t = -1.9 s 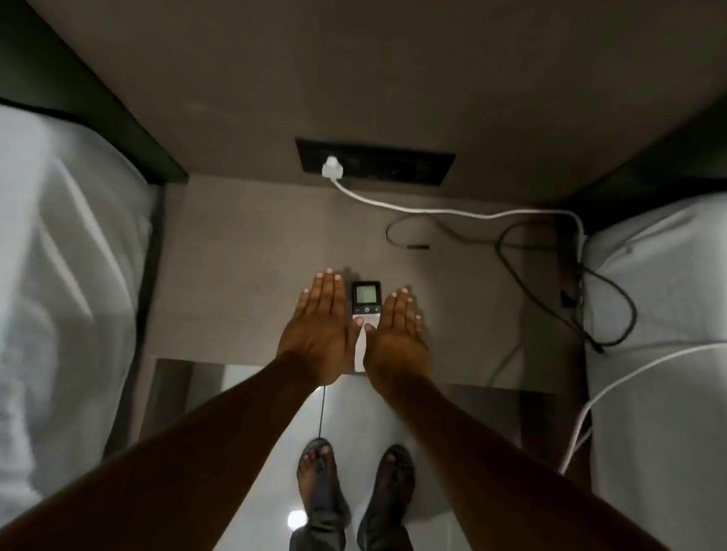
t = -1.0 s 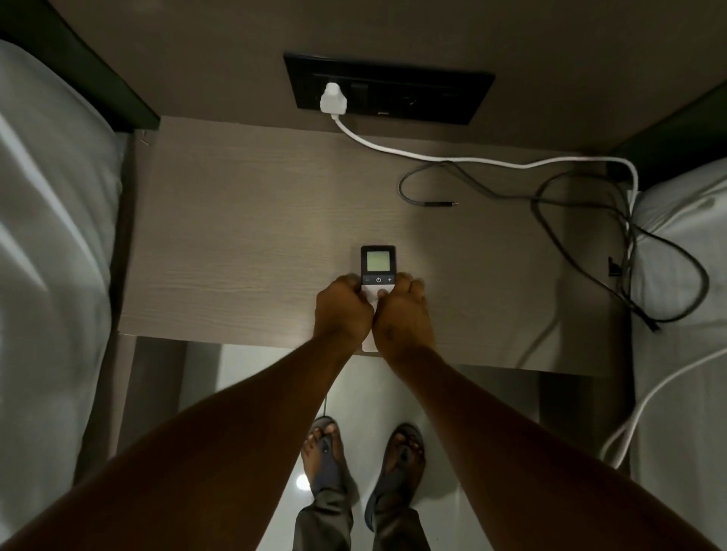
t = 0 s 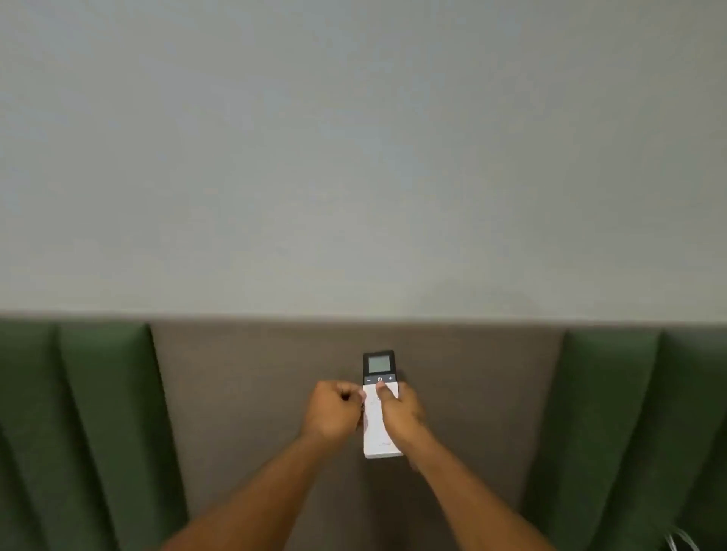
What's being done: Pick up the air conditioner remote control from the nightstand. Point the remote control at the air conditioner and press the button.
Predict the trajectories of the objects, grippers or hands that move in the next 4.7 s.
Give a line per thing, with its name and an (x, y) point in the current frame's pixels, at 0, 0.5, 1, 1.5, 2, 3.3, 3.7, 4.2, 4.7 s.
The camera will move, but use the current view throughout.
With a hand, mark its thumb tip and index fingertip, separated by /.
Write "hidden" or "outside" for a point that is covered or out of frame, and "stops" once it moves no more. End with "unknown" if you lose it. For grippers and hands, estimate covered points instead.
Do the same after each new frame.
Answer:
white air conditioner remote control: (382, 403) (400, 199) (335, 170) hidden hidden hidden hidden hidden hidden
left hand: (359, 385)/(373, 394) (367, 185)/(384, 194) (239, 134)/(228, 99) unknown
right hand: (381, 374)/(377, 382) (403, 180)/(394, 197) (321, 144)/(311, 176) unknown

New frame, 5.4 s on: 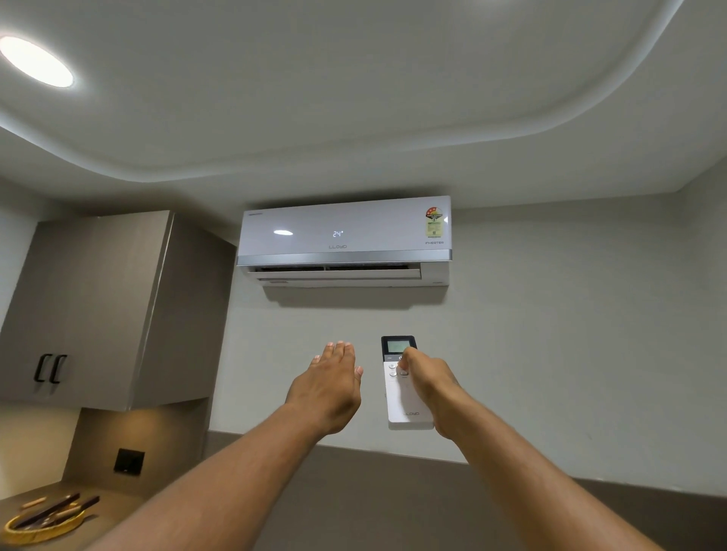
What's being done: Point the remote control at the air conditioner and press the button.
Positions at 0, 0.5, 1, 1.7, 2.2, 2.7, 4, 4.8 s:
white air conditioner remote control: (406, 381) (403, 382) (396, 380) (392, 381) (389, 382) (391, 381) (385, 381) (383, 383)
left hand: (355, 367)/(348, 342) (350, 371)/(343, 347) (345, 368)/(338, 344) (344, 367)/(337, 343) (343, 362)/(336, 338) (345, 359)/(337, 335) (339, 363)/(331, 339) (335, 369)/(327, 345)
right hand: (404, 367)/(397, 377) (401, 368)/(394, 378) (394, 365)/(388, 375) (390, 368)/(383, 378) (389, 367)/(382, 376) (389, 366)/(383, 375) (383, 368)/(378, 378) (383, 373)/(377, 380)

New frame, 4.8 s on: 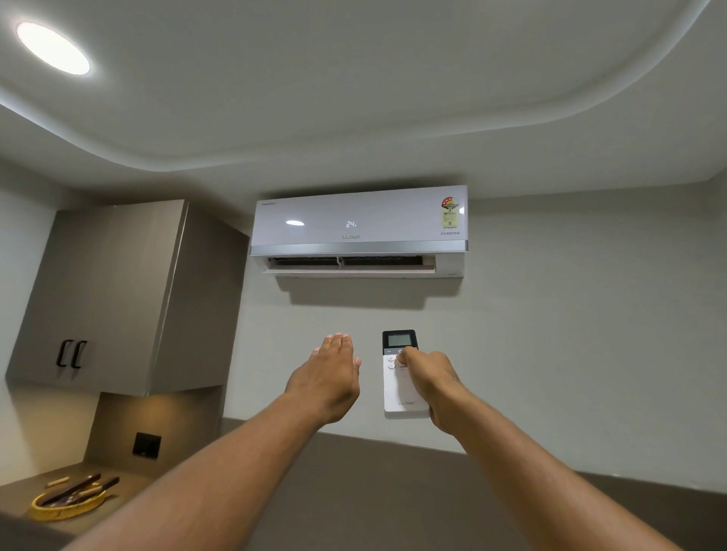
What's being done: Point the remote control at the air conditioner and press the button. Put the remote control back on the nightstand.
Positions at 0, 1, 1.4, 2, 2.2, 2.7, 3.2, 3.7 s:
white air conditioner remote control: (404, 373) outside hidden hidden hidden hidden hidden hidden
left hand: (355, 358)/(347, 334) outside unknown
right hand: (404, 363)/(398, 369) outside unknown

